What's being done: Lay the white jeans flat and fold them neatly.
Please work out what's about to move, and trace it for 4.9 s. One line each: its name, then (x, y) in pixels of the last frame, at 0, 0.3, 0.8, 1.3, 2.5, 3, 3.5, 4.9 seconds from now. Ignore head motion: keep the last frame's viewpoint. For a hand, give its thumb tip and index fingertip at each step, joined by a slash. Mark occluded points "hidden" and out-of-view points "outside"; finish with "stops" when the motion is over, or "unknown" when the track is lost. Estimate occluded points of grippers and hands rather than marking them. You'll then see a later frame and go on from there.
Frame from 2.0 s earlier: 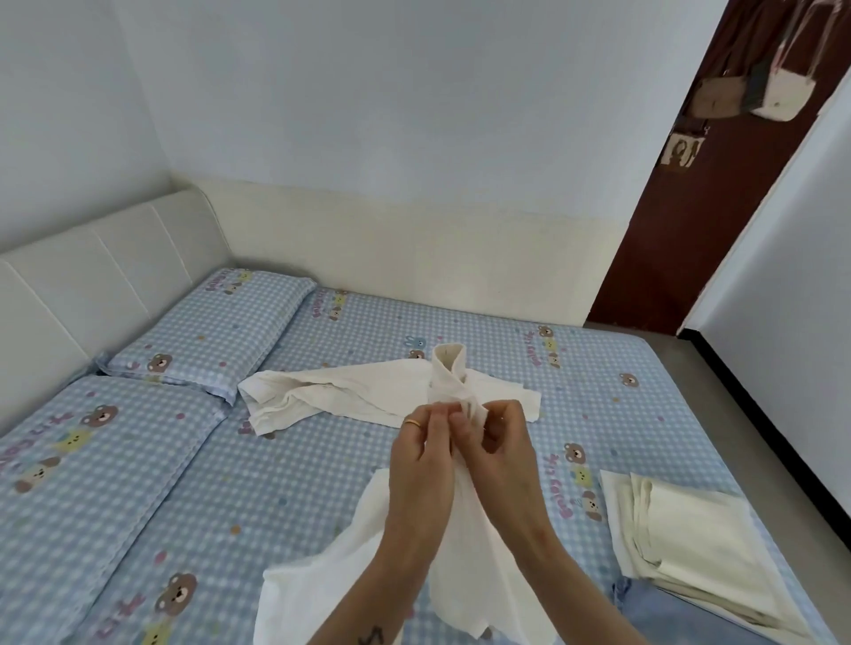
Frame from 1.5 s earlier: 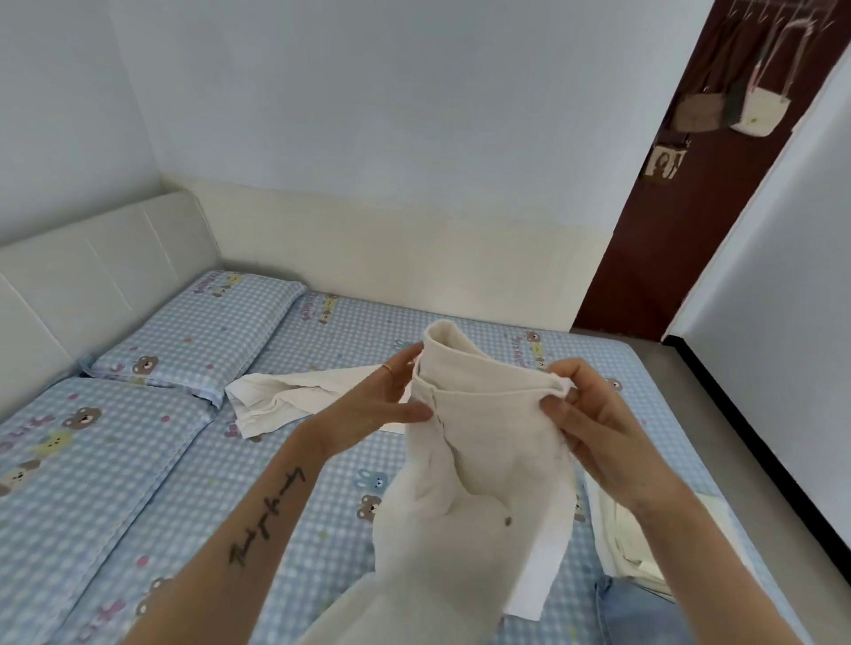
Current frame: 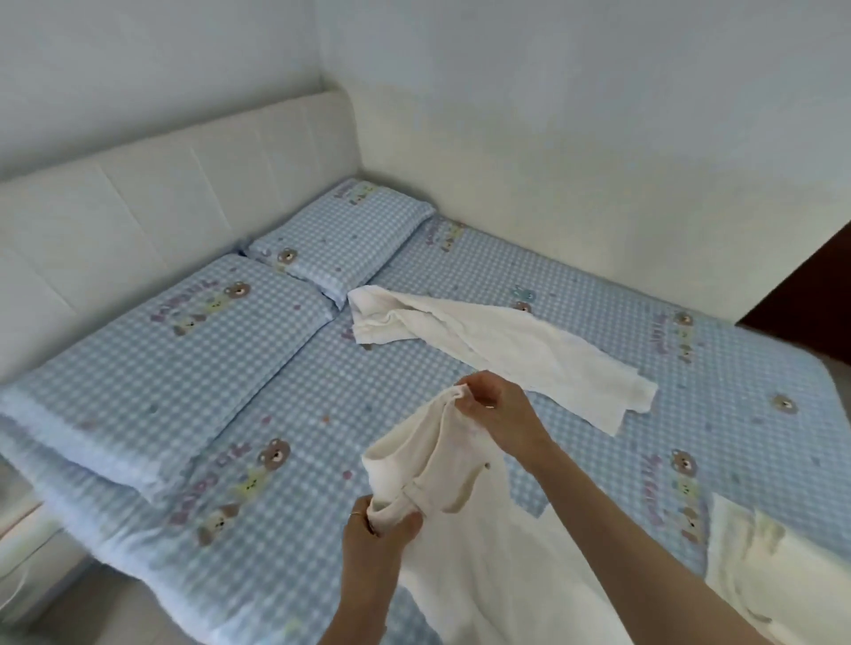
white jeans: (485, 552) (365, 478) (357, 465) (388, 497) (474, 494) (515, 495) (488, 505) (519, 513)
left hand: (421, 518)/(403, 504) (322, 485)/(308, 480) (248, 473)/(233, 477) (383, 450)/(384, 460) (550, 507)/(553, 477) (510, 518)/(508, 525) (463, 513)/(464, 509) (503, 459)/(505, 462)
right hand: (459, 396)/(457, 395) (332, 385)/(331, 384) (290, 420)/(294, 409) (473, 500)/(479, 480) (545, 509)/(557, 506) (650, 583)/(657, 574) (595, 589)/(594, 580) (664, 583)/(670, 573)

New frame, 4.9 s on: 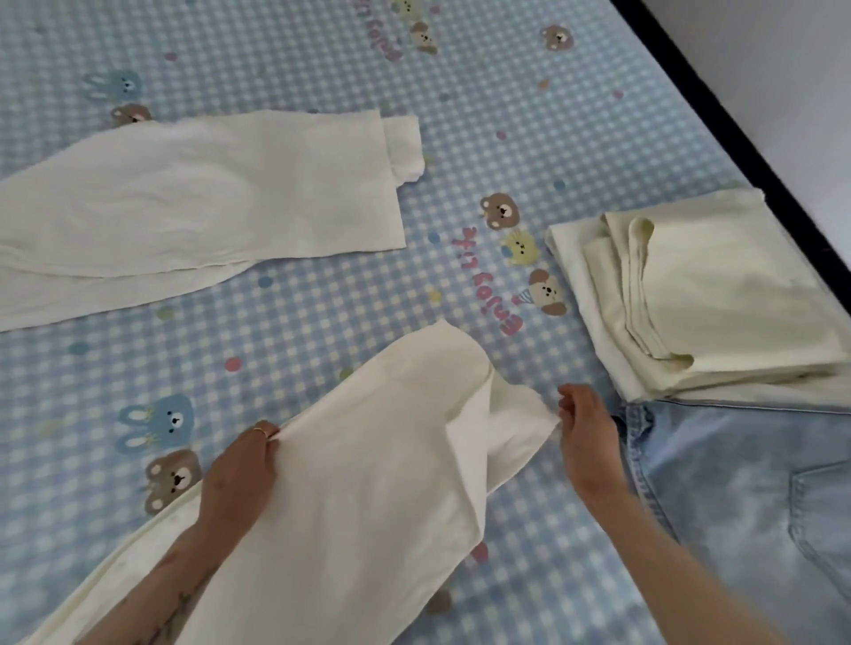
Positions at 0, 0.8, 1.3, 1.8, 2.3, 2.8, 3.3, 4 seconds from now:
white jeans: (339, 512) (260, 574) (258, 576) (321, 553) (444, 491) (417, 517) (293, 594) outside
left hand: (265, 438)/(275, 433) outside/(344, 603) outside/(297, 585) (418, 589)/(397, 549) (423, 345)/(425, 347) (453, 365)/(446, 338) (284, 586)/(259, 544) outside
right hand: (564, 413)/(562, 390) (508, 480)/(487, 479) (487, 514)/(497, 507) (580, 490)/(557, 502) (581, 464)/(579, 473) (581, 479)/(582, 463) (444, 474)/(457, 433) outside/(49, 644)

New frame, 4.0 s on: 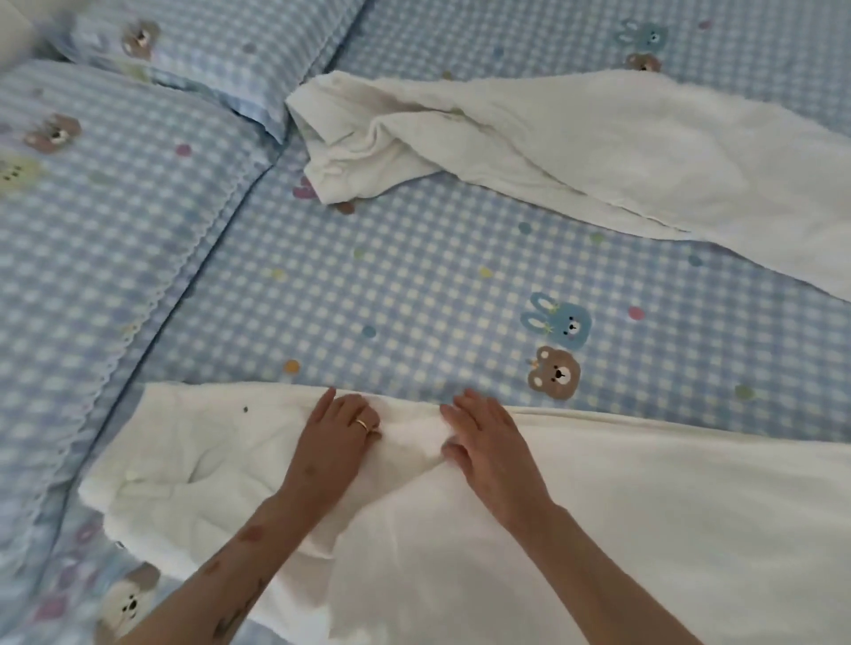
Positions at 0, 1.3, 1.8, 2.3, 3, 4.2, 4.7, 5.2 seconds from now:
white jeans: (452, 532) (363, 479) (370, 500) (549, 531) (656, 563) (732, 560) outside (653, 568)
left hand: (370, 429)/(370, 427) (170, 528)/(128, 526) (159, 519)/(130, 520) (339, 574)/(334, 527) (385, 631)/(421, 559) (835, 473)/(842, 432) outside (545, 412)/(577, 414)
right hand: (450, 451)/(447, 423) (214, 503)/(243, 458) (149, 512)/(168, 443) (460, 525)/(494, 492) (589, 604)/(609, 579) outside outside outside/(722, 627)

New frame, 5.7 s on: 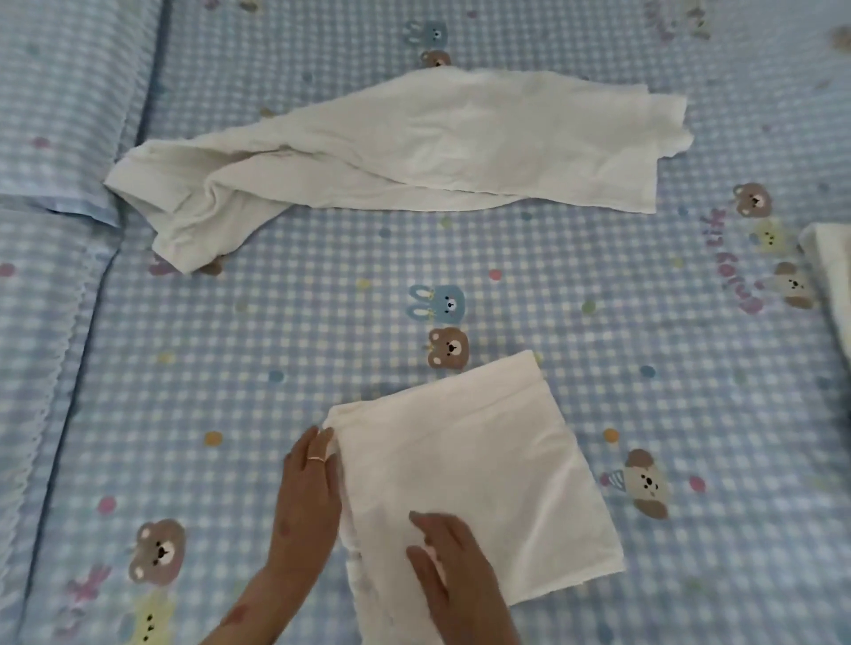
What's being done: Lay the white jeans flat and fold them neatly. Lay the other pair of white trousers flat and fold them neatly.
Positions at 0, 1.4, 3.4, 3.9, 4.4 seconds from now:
white jeans: (472, 485) outside hidden hidden outside
white trousers: (406, 146) (406, 146) (419, 146) (470, 216) (559, 339)
left hand: (333, 459)/(327, 435) outside unknown
right hand: (413, 540)/(413, 510) outside (221, 262)/(198, 232) unknown

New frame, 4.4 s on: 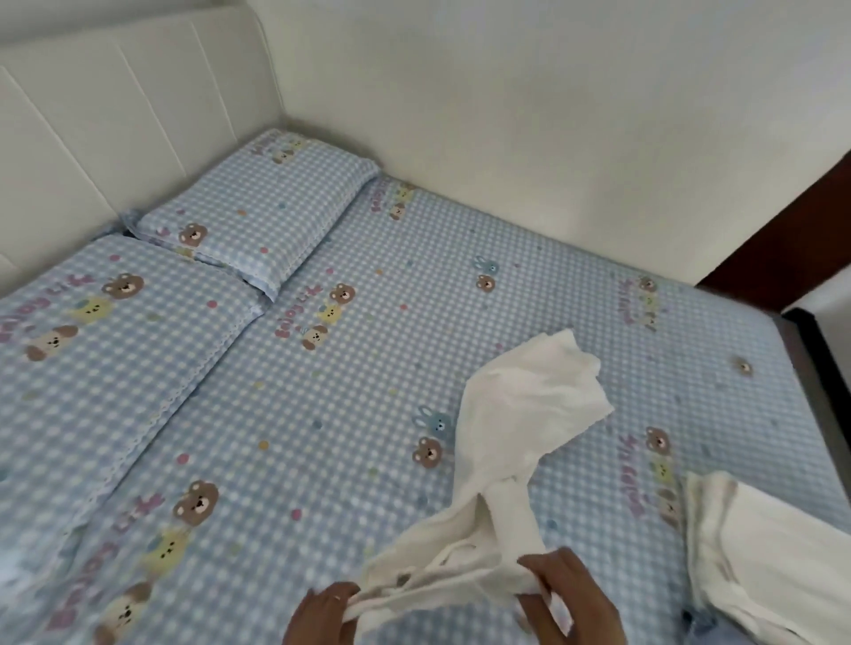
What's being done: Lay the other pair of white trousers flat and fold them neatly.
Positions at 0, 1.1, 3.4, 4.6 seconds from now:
white trousers: (499, 472) hidden hidden (251, 401)

